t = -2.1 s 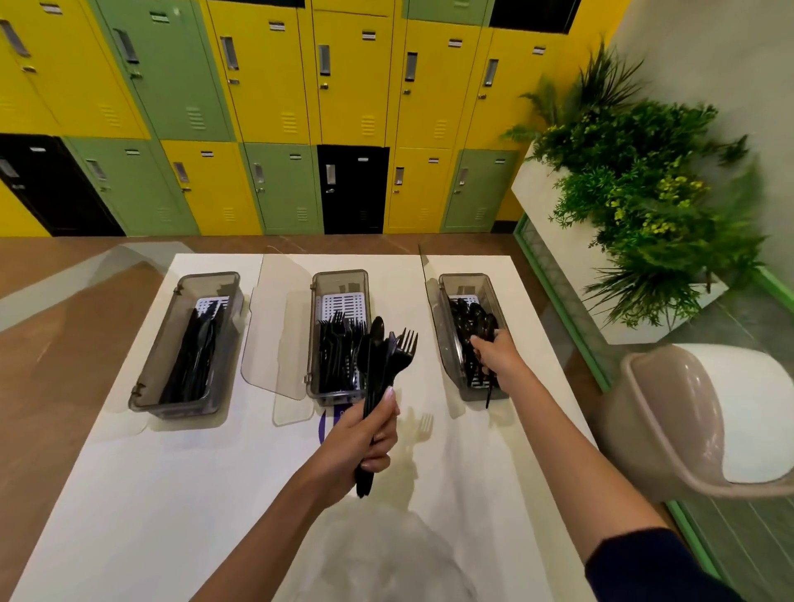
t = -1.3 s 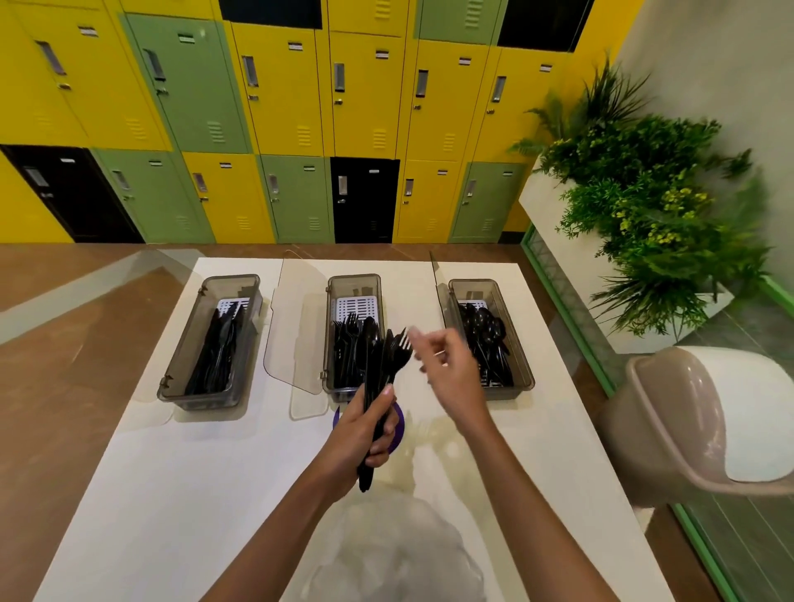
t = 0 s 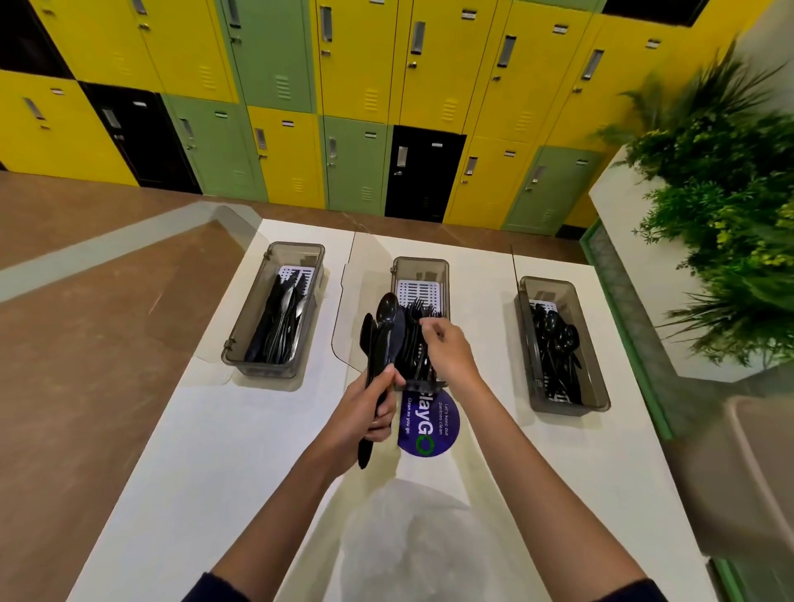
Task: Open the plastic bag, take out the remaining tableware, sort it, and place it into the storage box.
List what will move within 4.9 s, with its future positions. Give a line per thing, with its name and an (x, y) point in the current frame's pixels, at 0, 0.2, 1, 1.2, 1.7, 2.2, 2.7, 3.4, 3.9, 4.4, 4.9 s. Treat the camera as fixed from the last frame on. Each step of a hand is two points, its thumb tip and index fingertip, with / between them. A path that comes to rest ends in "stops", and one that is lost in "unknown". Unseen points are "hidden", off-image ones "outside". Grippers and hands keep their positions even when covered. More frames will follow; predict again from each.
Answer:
bunch of black plastic cutlery: (375, 382) (384, 390) (423, 453) (438, 463) (473, 431) (460, 418) (462, 426) (399, 475) (302, 447) (243, 351) (259, 313)
pair of black plastic spoons: (386, 323) (403, 328) (475, 399) (492, 416) (562, 330) (566, 345) hidden hidden hidden hidden hidden
black plastic knife: hidden hidden hidden hidden hidden hidden hidden (426, 433) (341, 412) (282, 330) (296, 301)
left hand: (395, 367)/(404, 386) (407, 377)/(417, 396) (456, 433)/(457, 467) (473, 441)/(477, 484) (502, 405)/(503, 437) (474, 399)/(484, 402) (480, 405)/(489, 407) (413, 437)/(427, 445) (320, 422)/(326, 419) (265, 338)/(254, 349) (258, 298)/(271, 301)
right hand: (424, 322)/(420, 319) (423, 310)/(399, 321) (444, 337)/(436, 359) (467, 354)/(472, 388) (576, 283)/(559, 292) (557, 335)/(561, 333) (529, 329)/(527, 323) (415, 409)/(421, 391) (346, 389)/(343, 373) (273, 310)/(286, 301) (299, 270)/(296, 277)

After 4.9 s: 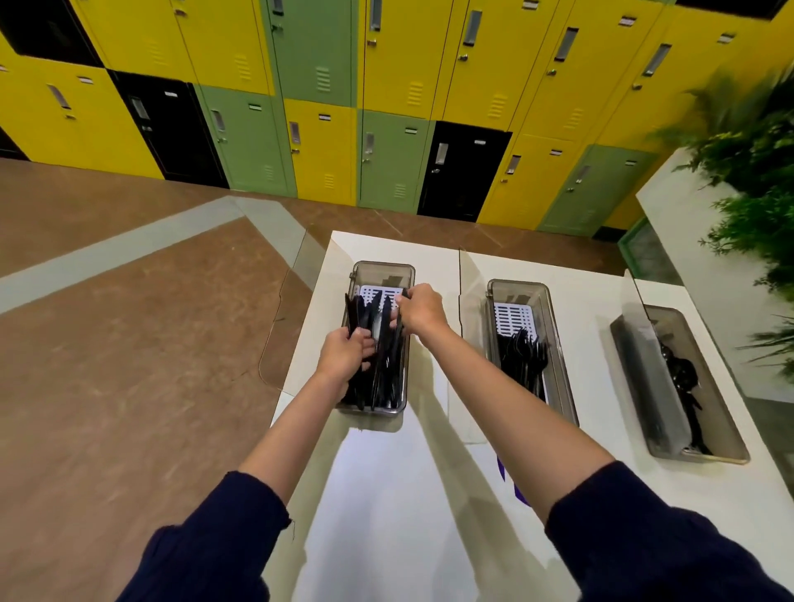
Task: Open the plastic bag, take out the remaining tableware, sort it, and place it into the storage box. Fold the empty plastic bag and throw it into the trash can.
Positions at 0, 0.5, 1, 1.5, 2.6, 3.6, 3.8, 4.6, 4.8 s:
translucent white plastic bag: outside outside outside outside (624, 599) outside outside outside outside
left hand: (359, 331)/(372, 334) (361, 332)/(359, 324) (515, 470)/(524, 461) outside outside outside outside (578, 599)/(576, 587) (620, 530)/(618, 566)
right hand: (399, 299)/(395, 307) (422, 281)/(413, 283) (587, 417)/(575, 417) outside outside outside outside outside/(769, 590) (698, 594)/(691, 526)

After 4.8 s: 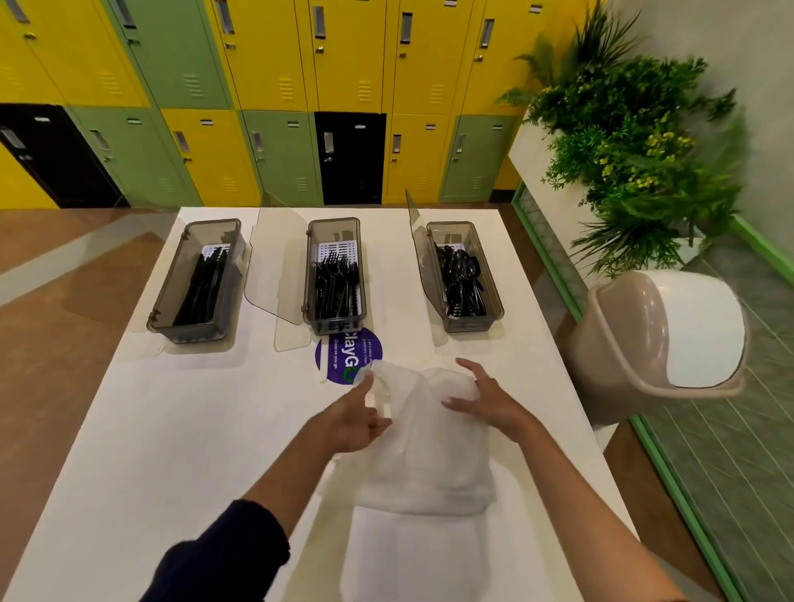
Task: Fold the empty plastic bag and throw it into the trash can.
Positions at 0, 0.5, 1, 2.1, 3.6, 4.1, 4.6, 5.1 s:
translucent white plastic bag: (424, 437) (401, 433) (388, 443) (388, 469) (390, 376) (383, 444) (383, 450) (384, 452)
left hand: (378, 368)/(393, 402) (357, 372)/(353, 363) (300, 359)/(286, 358) (341, 463)/(332, 472) (366, 385)/(377, 378) (368, 454)/(354, 479) (375, 473)/(374, 440) (360, 470)/(363, 439)
right hand: (440, 402)/(453, 364) (436, 398)/(458, 401) (460, 392)/(475, 390) (453, 465)/(467, 487) (409, 383)/(395, 367) (401, 458)/(415, 488) (399, 452)/(404, 460) (416, 511)/(394, 447)

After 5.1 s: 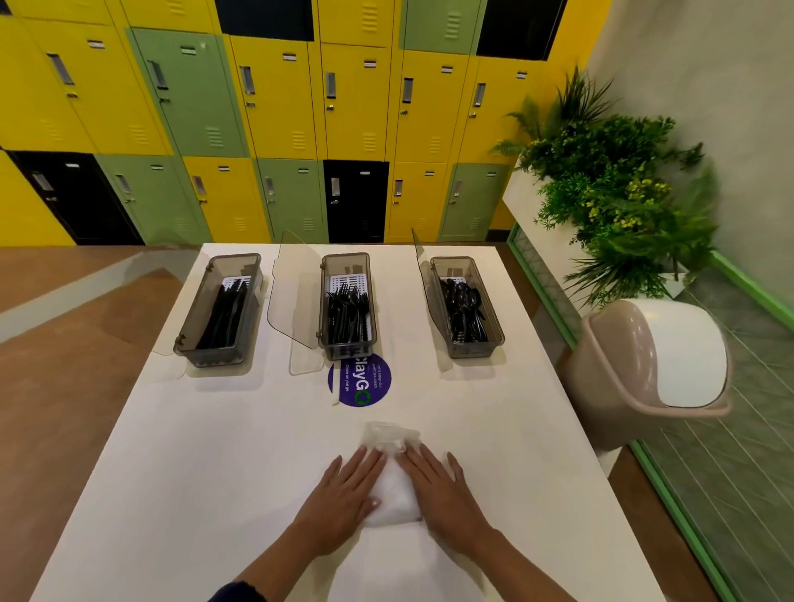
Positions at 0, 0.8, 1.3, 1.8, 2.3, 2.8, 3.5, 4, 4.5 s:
translucent white plastic bag: (392, 474) (394, 460) (386, 470) (387, 473) (385, 466) (384, 474) (702, 384) (669, 369) hidden
white swing lid of trash can: (685, 350) (685, 350) (685, 350) (685, 350) (685, 350) (685, 350) (685, 350) (678, 320) (655, 327)
left hand: (369, 491)/(372, 461) (370, 477)/(377, 468) (369, 457)/(363, 434) (376, 482)/(366, 449) (373, 472)/(361, 437) (361, 481)/(351, 456) (589, 416)/(575, 407) (632, 384)/(610, 384) (631, 392)/(615, 396)
right hand: (425, 534)/(402, 469) (397, 513)/(402, 465) (391, 453)/(407, 466) (397, 447)/(419, 484) (403, 433)/(424, 450) (387, 464)/(405, 462) (724, 384)/(726, 384) (690, 372)/(687, 363) (663, 390)/(657, 384)

